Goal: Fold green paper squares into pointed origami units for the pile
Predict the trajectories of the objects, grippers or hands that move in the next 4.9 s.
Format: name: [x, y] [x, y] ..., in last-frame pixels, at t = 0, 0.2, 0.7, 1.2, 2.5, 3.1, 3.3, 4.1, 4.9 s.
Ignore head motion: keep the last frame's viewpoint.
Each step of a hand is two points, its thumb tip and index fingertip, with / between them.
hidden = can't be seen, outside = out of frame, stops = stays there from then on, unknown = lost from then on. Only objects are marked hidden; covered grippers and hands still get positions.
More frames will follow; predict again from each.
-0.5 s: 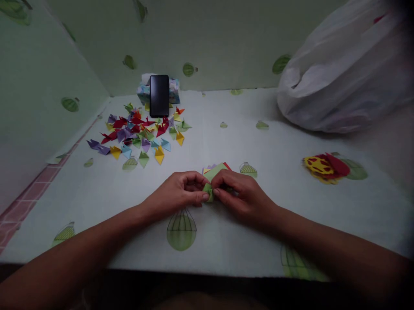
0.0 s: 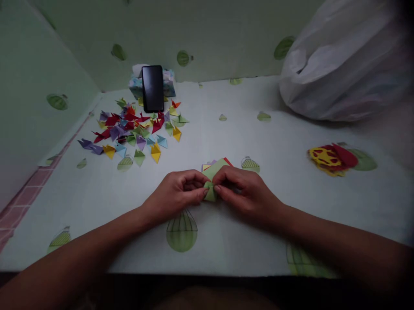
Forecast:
folded green origami paper: [210, 191] [210, 193] [212, 193] [210, 193] [209, 195] [211, 200] [211, 202] [210, 200] [207, 196]
left hand: [212, 194]/[211, 189] [213, 199]/[212, 189] [215, 200]/[212, 189] [210, 194]/[210, 189] [206, 192]/[206, 197] [211, 196]/[205, 198] [214, 199]/[209, 198] [209, 195]/[206, 199] [206, 189]/[204, 195]
right hand: [218, 187]/[217, 193] [217, 188]/[217, 194] [217, 187]/[220, 194] [217, 187]/[218, 193] [217, 192]/[218, 199] [215, 195]/[218, 200] [214, 198]/[217, 202] [217, 195]/[217, 201] [210, 191]/[212, 197]

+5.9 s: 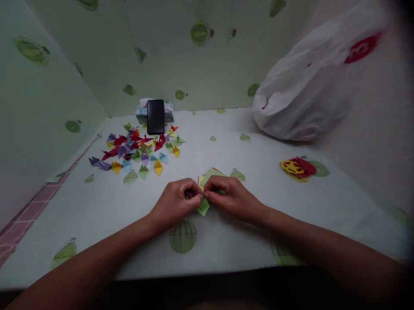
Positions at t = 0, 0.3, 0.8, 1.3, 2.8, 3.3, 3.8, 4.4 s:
folded green origami paper: [203, 205] [204, 201] [210, 192] [209, 195] [205, 199] [205, 198] [206, 194] [204, 193]
left hand: [201, 196]/[201, 200] [205, 191]/[205, 198] [207, 202]/[210, 200] [207, 203]/[209, 205] [207, 194]/[201, 196] [206, 194]/[201, 195] [207, 190]/[199, 185] [211, 192]/[205, 199]
right hand: [206, 193]/[207, 199] [209, 194]/[211, 199] [213, 188]/[216, 193] [213, 190]/[214, 194] [208, 192]/[211, 198] [208, 188]/[211, 198] [209, 188]/[213, 195] [209, 188]/[212, 195]

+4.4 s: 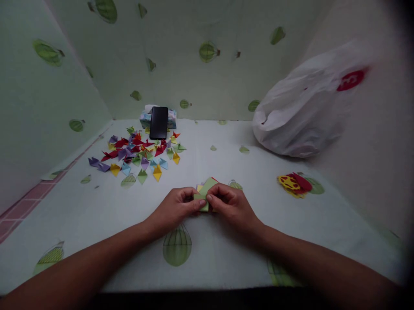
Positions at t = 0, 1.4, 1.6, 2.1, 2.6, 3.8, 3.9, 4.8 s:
folded green origami paper: [202, 202] [201, 193] [202, 193] [202, 196] [205, 191] [203, 204] [201, 204] [202, 200]
left hand: [209, 203]/[203, 209] [203, 196]/[197, 201] [202, 196]/[198, 197] [200, 195]/[195, 198] [200, 194]/[197, 190] [204, 199]/[201, 200] [201, 195]/[199, 205] [204, 195]/[201, 206]

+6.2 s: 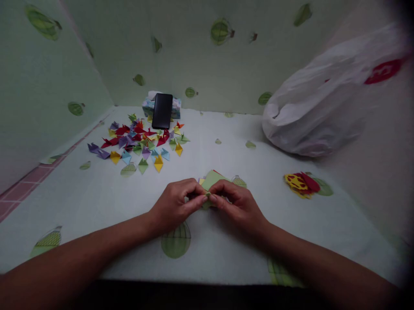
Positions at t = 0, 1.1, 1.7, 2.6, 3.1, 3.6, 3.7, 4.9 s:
left hand: [206, 197]/[205, 201] [207, 195]/[202, 203] [206, 191]/[199, 200] [208, 193]/[198, 202] [207, 194]/[199, 200] [206, 191]/[203, 189] stops
right hand: [209, 196]/[212, 202] [211, 194]/[215, 203] [208, 194]/[215, 205] [211, 187]/[220, 203] [214, 190]/[222, 201] [210, 190]/[217, 198] [210, 189]/[216, 197] [212, 192]/[213, 186]

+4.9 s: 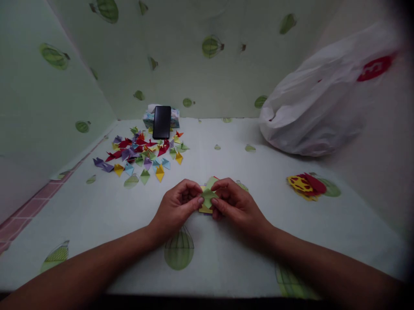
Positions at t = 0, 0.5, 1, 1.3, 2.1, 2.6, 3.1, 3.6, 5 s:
left hand: [205, 199]/[201, 196] [206, 200]/[203, 196] [206, 199]/[202, 194] [205, 199]/[202, 193] [205, 200]/[203, 197] [209, 207]/[210, 196] [208, 204]/[209, 197] [205, 201]/[206, 194] [207, 201]/[204, 200]
right hand: [212, 200]/[213, 194] [211, 199]/[213, 198] [213, 198]/[212, 193] [213, 200]/[212, 192] [212, 200]/[213, 200] [212, 195]/[217, 201] [210, 197]/[214, 201] [210, 201]/[213, 199] [207, 203]/[214, 203]

